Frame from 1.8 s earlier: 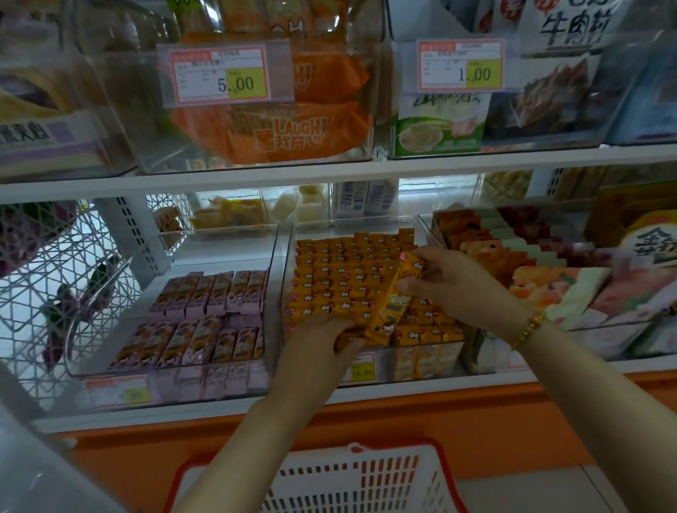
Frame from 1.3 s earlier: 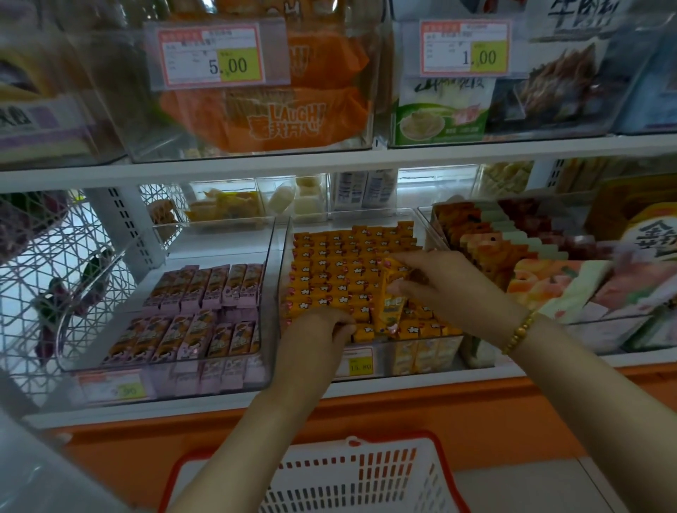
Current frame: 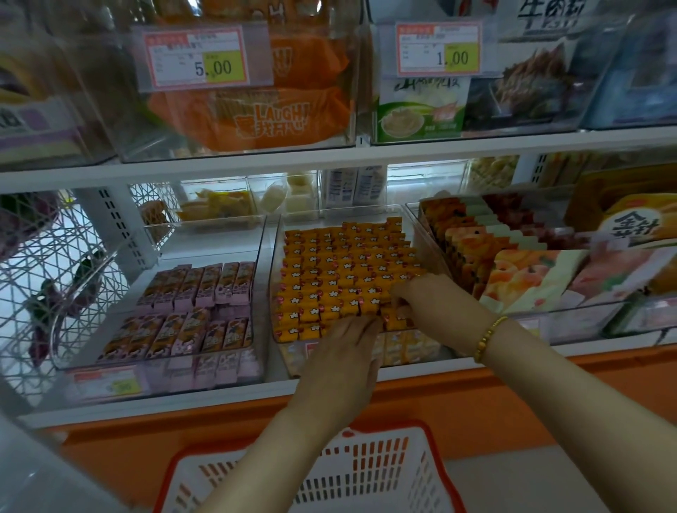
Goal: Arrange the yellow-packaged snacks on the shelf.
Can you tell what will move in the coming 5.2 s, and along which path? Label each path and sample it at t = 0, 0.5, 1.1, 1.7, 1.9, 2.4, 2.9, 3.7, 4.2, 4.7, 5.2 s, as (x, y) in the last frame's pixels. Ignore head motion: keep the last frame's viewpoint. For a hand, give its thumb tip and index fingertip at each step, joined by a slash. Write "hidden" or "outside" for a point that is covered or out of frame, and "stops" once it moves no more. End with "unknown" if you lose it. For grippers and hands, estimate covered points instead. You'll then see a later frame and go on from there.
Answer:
yellow snack packet: (395, 317) (397, 251) (389, 306) (382, 323) (377, 331) (379, 298) (407, 277) (402, 288) (396, 322) hidden hidden
yellow snack packet: hidden hidden hidden hidden hidden hidden hidden hidden hidden (416, 323) (430, 280)
left hand: (382, 370)/(380, 328) (389, 323)/(378, 285) (354, 352)/(354, 355) (337, 336)/(357, 364) (359, 332)/(402, 373) (385, 332)/(359, 309) (372, 319)/(374, 291) (368, 309)/(368, 309) (367, 310)/(365, 308) (394, 339)/(406, 295) (417, 328)/(412, 289)
right hand: (403, 303)/(396, 308) (423, 217)/(423, 224) (422, 260)/(415, 273) (410, 302)/(390, 294) (407, 323)/(380, 301) (401, 258)/(389, 287) (405, 274)/(409, 257) (398, 284)/(395, 256) (394, 306)/(393, 306) (414, 303)/(410, 304) (438, 242)/(441, 249)

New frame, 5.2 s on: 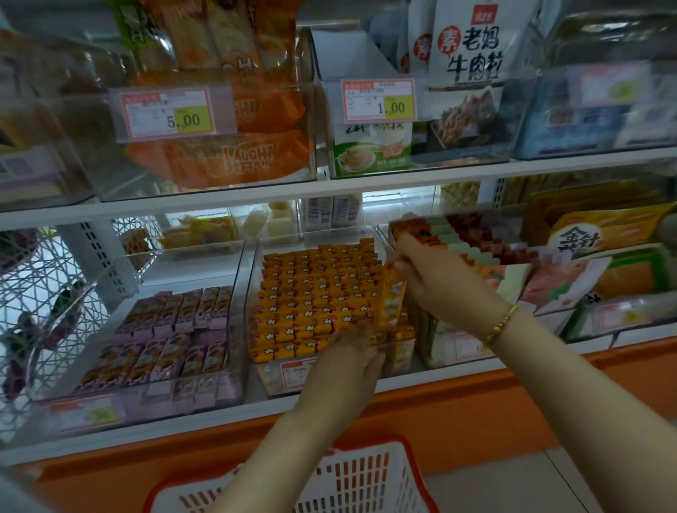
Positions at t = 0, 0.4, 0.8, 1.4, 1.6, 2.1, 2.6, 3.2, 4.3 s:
yellow snack packet: (390, 297) (367, 326) (367, 339) (373, 363) (388, 370) (384, 319) (396, 299) (384, 321) hidden
left hand: (383, 342)/(378, 306) (354, 377)/(354, 380) (333, 375)/(346, 383) (339, 372)/(384, 394) (380, 374)/(413, 388) (390, 342)/(372, 328) (371, 328)/(369, 324) (361, 326)/(362, 330) (382, 345)/(393, 317)
right hand: (396, 262)/(399, 268) (374, 272)/(380, 280) (389, 285)/(385, 299) (398, 353)/(376, 333) (410, 345)/(389, 335) (380, 302)/(382, 302) (394, 288)/(394, 264) (382, 297)/(368, 288) (401, 310)/(390, 310)

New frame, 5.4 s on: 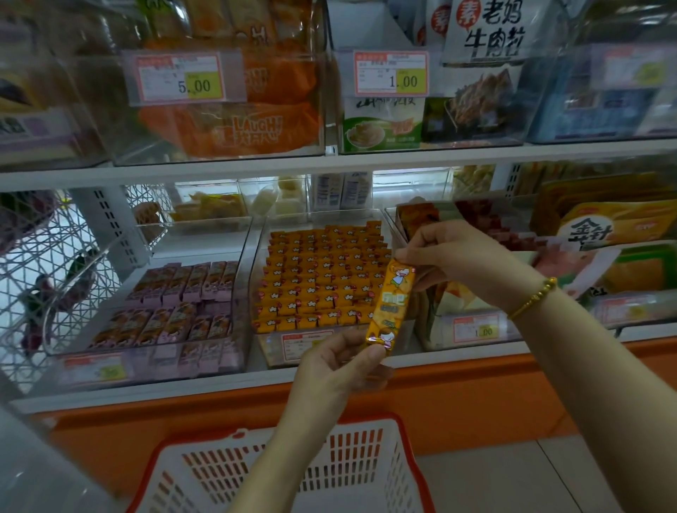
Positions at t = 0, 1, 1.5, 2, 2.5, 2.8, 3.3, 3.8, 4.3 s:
yellow snack packet: (390, 306) (382, 315) (391, 330) (384, 330) (377, 280) (407, 285) (406, 283) (409, 282) (410, 278)
left hand: (383, 348)/(381, 337) (350, 350)/(365, 357) (339, 338)/(378, 358) (376, 350)/(392, 349) (387, 309)/(364, 282) (387, 308)/(385, 300) (387, 306)/(387, 304) (372, 304)/(375, 310) (364, 290)/(371, 290)
right hand: (392, 254)/(402, 263) (396, 255)/(393, 280) (410, 314)/(383, 301) (401, 296)/(371, 286) (387, 265)/(387, 251) (405, 272)/(397, 248) (402, 267)/(394, 249) (407, 266)/(399, 247) (412, 263)/(399, 244)

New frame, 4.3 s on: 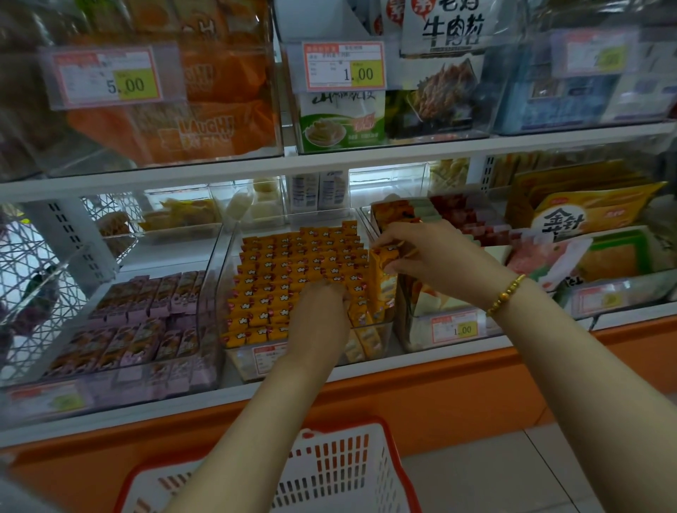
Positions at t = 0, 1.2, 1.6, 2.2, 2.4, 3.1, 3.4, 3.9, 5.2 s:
yellow snack packet: (383, 280) (379, 310) (374, 312) hidden hidden hidden hidden hidden hidden
yellow snack packet: hidden hidden hidden (374, 287) (366, 255) (330, 323) (320, 326) (330, 329) (328, 325)
left hand: (339, 295)/(346, 293) (368, 317)/(371, 306) (347, 305)/(358, 289) (360, 309)/(363, 303) (367, 308)/(367, 300) (302, 370)/(307, 389) (306, 371)/(314, 373) (309, 373)/(312, 388) (338, 336)/(333, 327)
right hand: (384, 265)/(370, 245) (384, 300)/(380, 301) (386, 304)/(390, 322) (377, 265)/(376, 268) (376, 216)/(383, 220) (346, 281)/(352, 287) (335, 283)/(340, 290) (351, 280)/(353, 286) (354, 279)/(335, 269)

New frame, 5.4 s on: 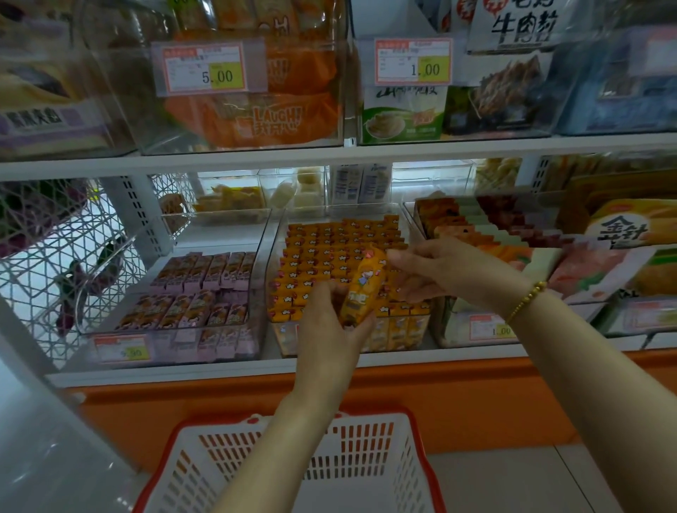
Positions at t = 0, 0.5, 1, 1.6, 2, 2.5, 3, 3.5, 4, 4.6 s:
yellow snack packet: (363, 287) (423, 258) (419, 267) (402, 290) hidden hidden hidden hidden hidden hidden
yellow snack packet: hidden hidden hidden hidden hidden (397, 283) (384, 266) (348, 303) (328, 335) (352, 321)
left hand: (378, 309)/(354, 288) (406, 303)/(396, 273) (400, 299)/(394, 275) (390, 299)/(380, 267) (390, 317)/(381, 273) (383, 314)/(380, 277) (362, 300)/(352, 296) (326, 346)/(331, 354) (294, 366)/(313, 371) (315, 328)/(358, 332)
right hand: (386, 263)/(387, 271) (422, 246)/(419, 222) (417, 250)/(415, 236) (415, 273)/(408, 285) (405, 276)/(403, 284) (406, 267)/(402, 253) (401, 231)/(399, 237) (372, 262)/(365, 272) (340, 290)/(339, 293) (373, 316)/(359, 297)

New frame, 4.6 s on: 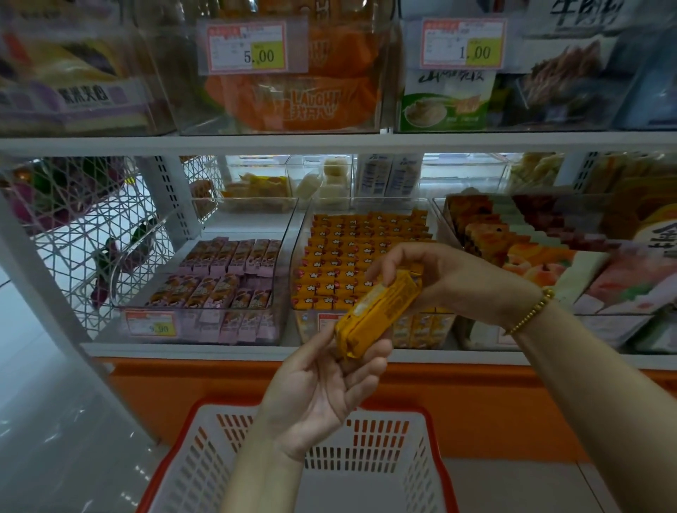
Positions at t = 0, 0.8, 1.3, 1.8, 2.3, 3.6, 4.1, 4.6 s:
yellow snack packet: (378, 313) (419, 241) (437, 257) (426, 279) (403, 286) hidden hidden hidden
yellow snack packet: hidden hidden hidden hidden hidden (377, 288) (368, 305) (367, 315)
left hand: (340, 317)/(383, 325) (403, 280)/(392, 242) (398, 284)/(397, 282) (393, 278)/(397, 280) (406, 293)/(387, 286) (362, 329)/(361, 339) (341, 348)/(345, 354) (338, 337)/(359, 350)
right hand: (399, 310)/(386, 288) (419, 231)/(421, 225) (433, 251)/(435, 216) (422, 256)/(415, 253) (399, 282)/(402, 288) (394, 241)/(398, 257) (390, 255)/(392, 271) (377, 269)/(373, 281)

